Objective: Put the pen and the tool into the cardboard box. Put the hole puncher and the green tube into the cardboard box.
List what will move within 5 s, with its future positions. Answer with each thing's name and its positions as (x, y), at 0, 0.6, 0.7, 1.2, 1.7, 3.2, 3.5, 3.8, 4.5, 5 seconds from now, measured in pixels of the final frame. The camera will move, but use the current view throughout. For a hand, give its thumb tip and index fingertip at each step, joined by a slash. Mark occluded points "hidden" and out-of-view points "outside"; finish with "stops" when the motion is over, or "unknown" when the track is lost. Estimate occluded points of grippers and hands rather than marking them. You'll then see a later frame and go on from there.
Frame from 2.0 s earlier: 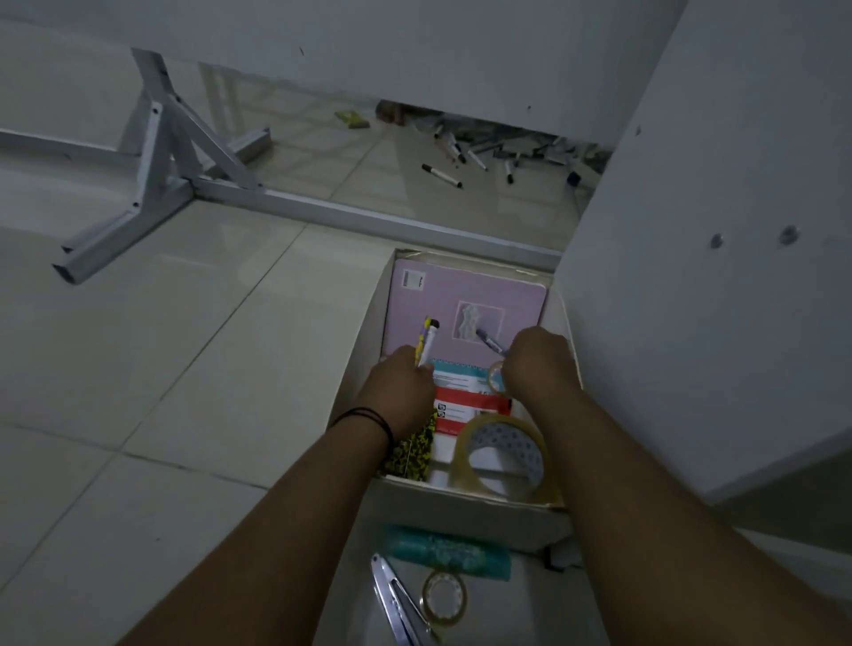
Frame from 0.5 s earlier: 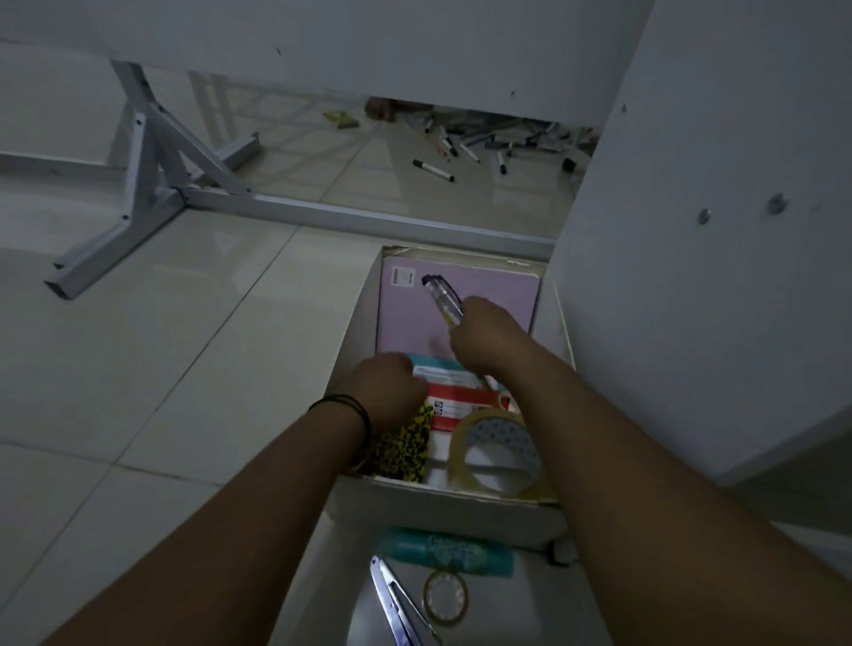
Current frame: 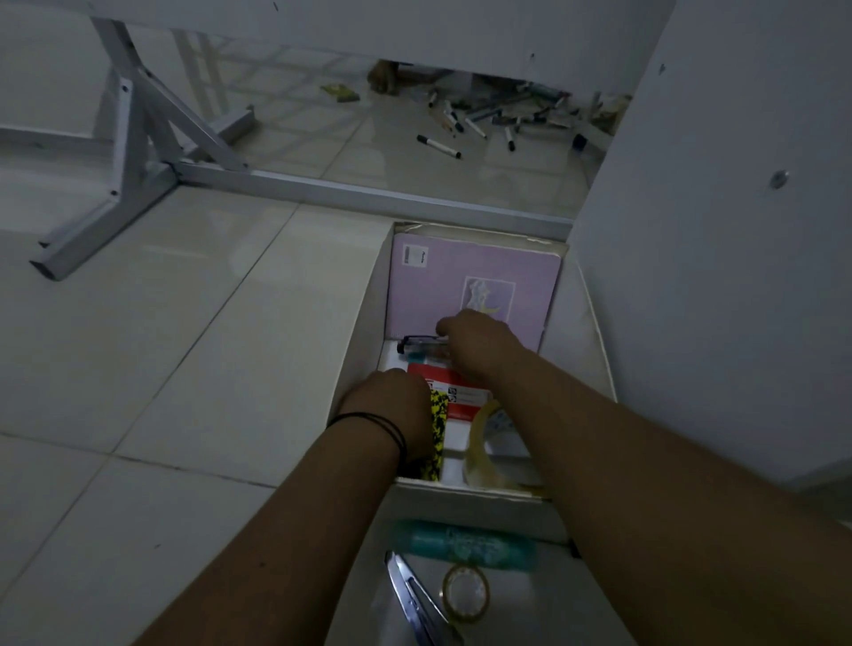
clear pen with dark cap: (429, 342) (435, 349) (436, 361) stops
white marker and yellow pencil: (429, 350) (432, 366) (446, 389) stops
metal and lime green stapler: (419, 603) (419, 603) (419, 603) (419, 603) (419, 603) (369, 489) (410, 338) (426, 375) hidden hidden
small tape roll: (465, 591) (465, 591) (465, 591) (465, 591) (465, 591) (541, 568) (519, 396) (500, 369) (506, 386) (517, 427)
left hand: (420, 430)/(408, 418) (430, 429)/(415, 408) (428, 428)/(414, 405) (446, 417)/(425, 422) (411, 632)/(443, 581) (399, 527)/(405, 524) (446, 357)/(443, 347) (453, 389)/(413, 377) (426, 416)/(409, 414) (438, 429)/(420, 448)
right hand: (451, 352)/(443, 335) (479, 358)/(477, 355) (481, 354)/(480, 348) (491, 385)/(482, 367) (540, 600)/(538, 610) (548, 611)/(569, 614) (525, 409)/(519, 408) (504, 381)/(497, 371) (525, 400)/(509, 392) (518, 421)/(525, 396)

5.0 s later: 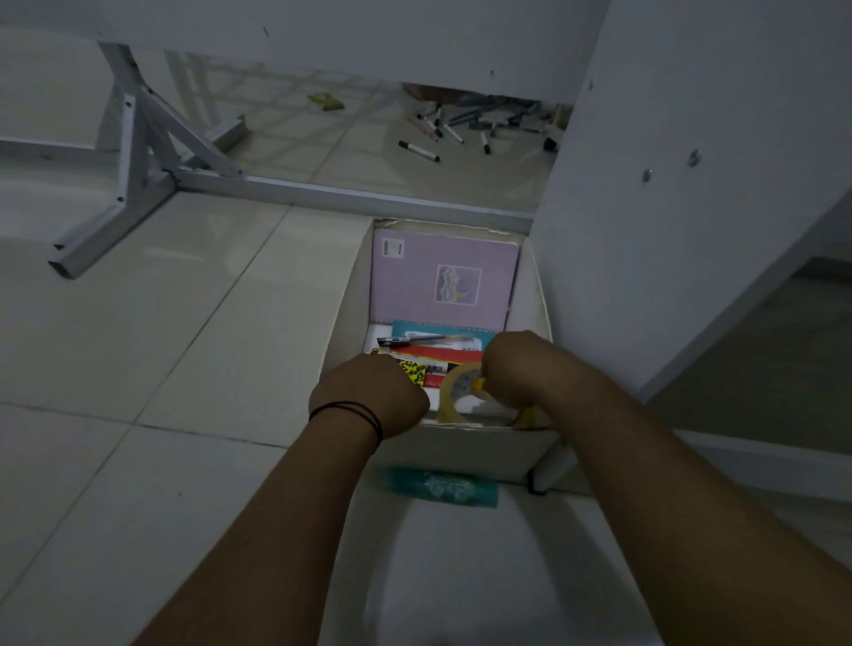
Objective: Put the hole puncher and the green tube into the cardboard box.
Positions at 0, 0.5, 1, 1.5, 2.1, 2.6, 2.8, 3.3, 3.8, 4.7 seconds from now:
small tape roll: (481, 386) hidden hidden hidden hidden hidden hidden hidden hidden (481, 416)
lavender box-shaped hole puncher: hidden hidden hidden hidden outside outside outside (319, 381) (398, 291) (484, 320)
left hand: (411, 385)/(396, 397) (413, 385)/(397, 391) (413, 385)/(394, 385) (349, 390)/(363, 375) outside outside outside (313, 362)/(335, 338) (403, 271)/(400, 280) (503, 310)/(471, 309)
right hand: (479, 378)/(487, 360) (466, 406)/(461, 381) (466, 369)/(463, 342) (454, 427)/(446, 416) (331, 590)/(332, 557) (317, 604)/(319, 582) (366, 518)/(375, 531) (477, 379)/(479, 392) (515, 353)/(499, 331) (526, 335)/(517, 301)

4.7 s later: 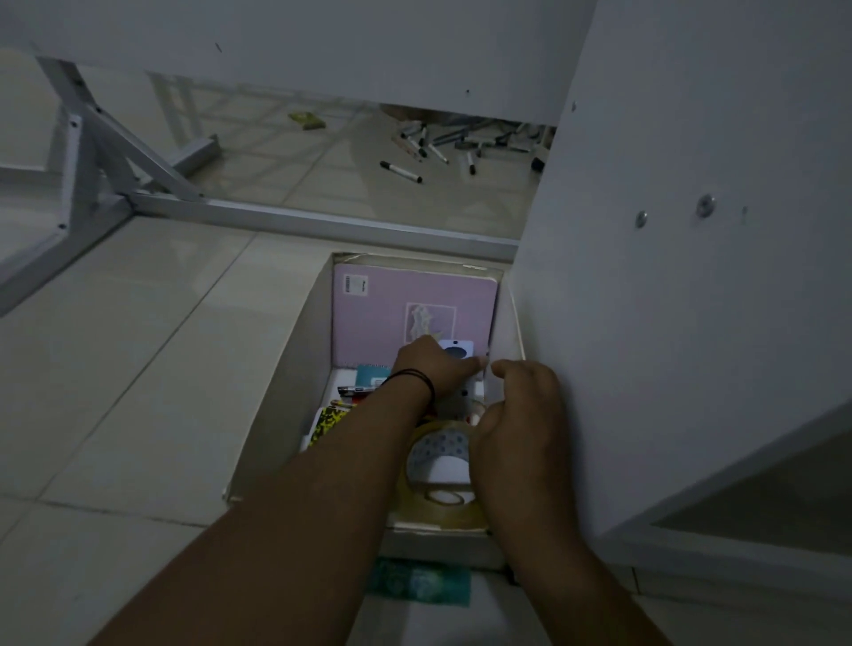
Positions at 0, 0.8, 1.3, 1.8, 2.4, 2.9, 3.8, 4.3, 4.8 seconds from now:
lavender box-shaped hole puncher: (461, 365) (475, 382) stops
green tube: (417, 582) (417, 582) (417, 582) (417, 582) (378, 578) (408, 636) (360, 375) (350, 382) (347, 381)
left hand: (480, 358)/(445, 353) (468, 361)/(460, 371) (374, 457)/(366, 473) (313, 484)/(308, 459) (302, 480)/(306, 457) (296, 484)/(278, 419) (314, 448)/(319, 421) (313, 449)/(328, 422) (314, 450)/(332, 429)
right hand: (501, 400)/(490, 358) (498, 399)/(488, 360) (494, 385)/(485, 369) (412, 566)/(410, 588) outside outside (404, 366)/(389, 351) (397, 375)/(391, 369) (403, 391)/(392, 393)

